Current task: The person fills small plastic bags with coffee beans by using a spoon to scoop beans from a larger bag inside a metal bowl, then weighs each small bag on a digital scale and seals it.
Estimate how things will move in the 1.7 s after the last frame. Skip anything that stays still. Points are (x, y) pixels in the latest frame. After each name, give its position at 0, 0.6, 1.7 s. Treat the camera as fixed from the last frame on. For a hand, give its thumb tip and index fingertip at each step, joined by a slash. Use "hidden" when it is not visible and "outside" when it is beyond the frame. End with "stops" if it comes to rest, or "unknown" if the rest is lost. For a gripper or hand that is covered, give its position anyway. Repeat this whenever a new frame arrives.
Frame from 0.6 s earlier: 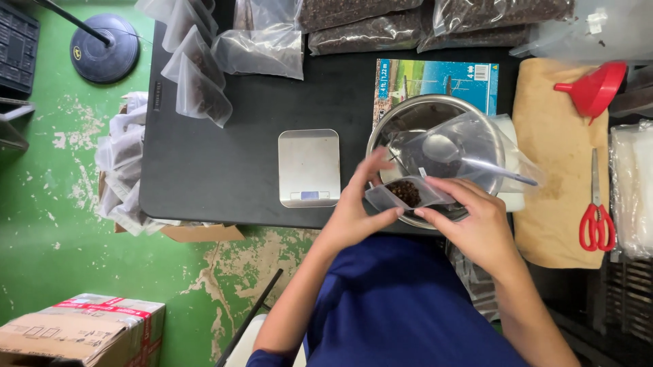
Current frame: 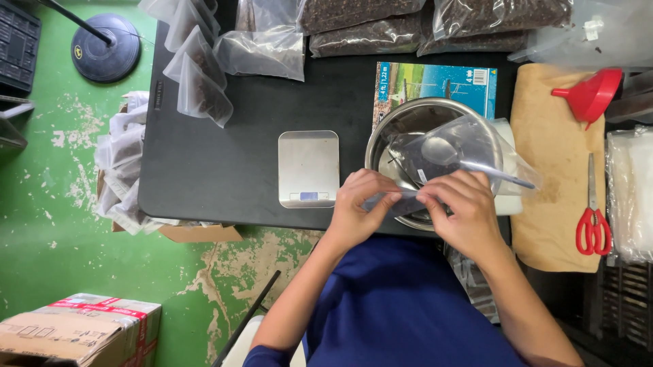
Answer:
small clear plastic bag of coffee beans: (406, 199) (379, 224) (241, 167)
left hand: (402, 193)/(401, 194) (370, 217)/(370, 219) (218, 172)/(224, 177)
right hand: (419, 193)/(421, 197) (402, 210)/(408, 217) (419, 198)/(413, 188)

